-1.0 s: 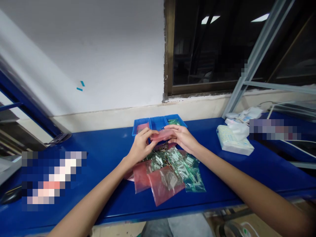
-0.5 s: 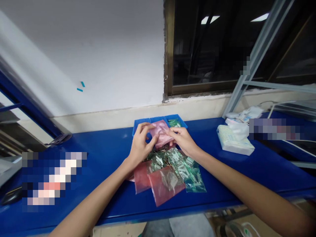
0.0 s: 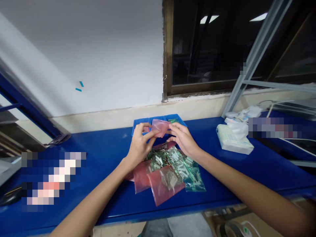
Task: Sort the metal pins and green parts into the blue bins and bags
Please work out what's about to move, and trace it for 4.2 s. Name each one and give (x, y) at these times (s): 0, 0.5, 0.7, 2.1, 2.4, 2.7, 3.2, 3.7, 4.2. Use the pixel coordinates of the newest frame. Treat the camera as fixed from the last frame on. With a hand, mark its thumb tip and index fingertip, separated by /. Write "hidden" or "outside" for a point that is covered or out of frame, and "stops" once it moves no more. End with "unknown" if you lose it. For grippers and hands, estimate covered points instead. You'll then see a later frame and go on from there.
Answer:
pink plastic bag: (160, 128) (162, 128) (161, 130) (143, 125) (140, 128) stops
left hand: (154, 135)/(159, 132) (148, 127)/(150, 121) (155, 133)/(153, 124) (147, 130)/(151, 128) (156, 144)/(159, 144) (158, 146)/(160, 147) (154, 143)/(158, 142) (158, 146)/(159, 142) (159, 146)/(158, 147)
right hand: (169, 125)/(168, 128) (164, 133)/(166, 128) (163, 134)/(163, 129) (157, 131)/(155, 132) (168, 140)/(164, 143) (167, 141)/(163, 144) (168, 141)/(165, 145) (164, 139)/(161, 140) (162, 144)/(161, 146)

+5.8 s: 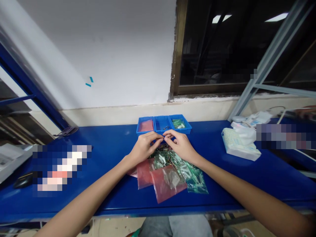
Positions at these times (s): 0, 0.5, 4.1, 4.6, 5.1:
metal pin: (163, 137) (164, 128) hidden hidden hidden
left hand: (162, 140)/(165, 139) (160, 138)/(163, 132) unknown
right hand: (165, 138)/(163, 138) (163, 141)/(163, 144) (169, 136)/(164, 136) (169, 135)/(165, 135) (173, 138)/(169, 141)

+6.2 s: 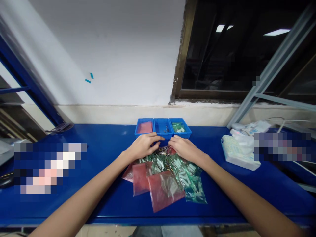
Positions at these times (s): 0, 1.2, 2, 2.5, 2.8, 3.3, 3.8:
left hand: (159, 143)/(165, 140) (159, 146)/(159, 144) (160, 144)/(160, 143) (160, 144)/(164, 140) (160, 144)/(161, 143) (161, 144)/(164, 141) (161, 145)/(163, 143)
right hand: (174, 147)/(170, 148) (165, 142)/(164, 143) (166, 142)/(164, 144) (166, 143)/(165, 147) (163, 145)/(164, 151) (165, 144)/(163, 145) (165, 144)/(164, 147)

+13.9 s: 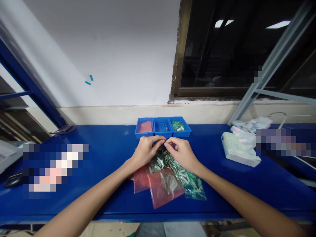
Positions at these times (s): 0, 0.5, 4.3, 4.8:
left hand: (164, 141)/(168, 141) (166, 141)/(168, 140) (158, 137)/(159, 135) (158, 136)/(158, 134)
right hand: (166, 143)/(166, 148) (167, 142)/(164, 141) unknown

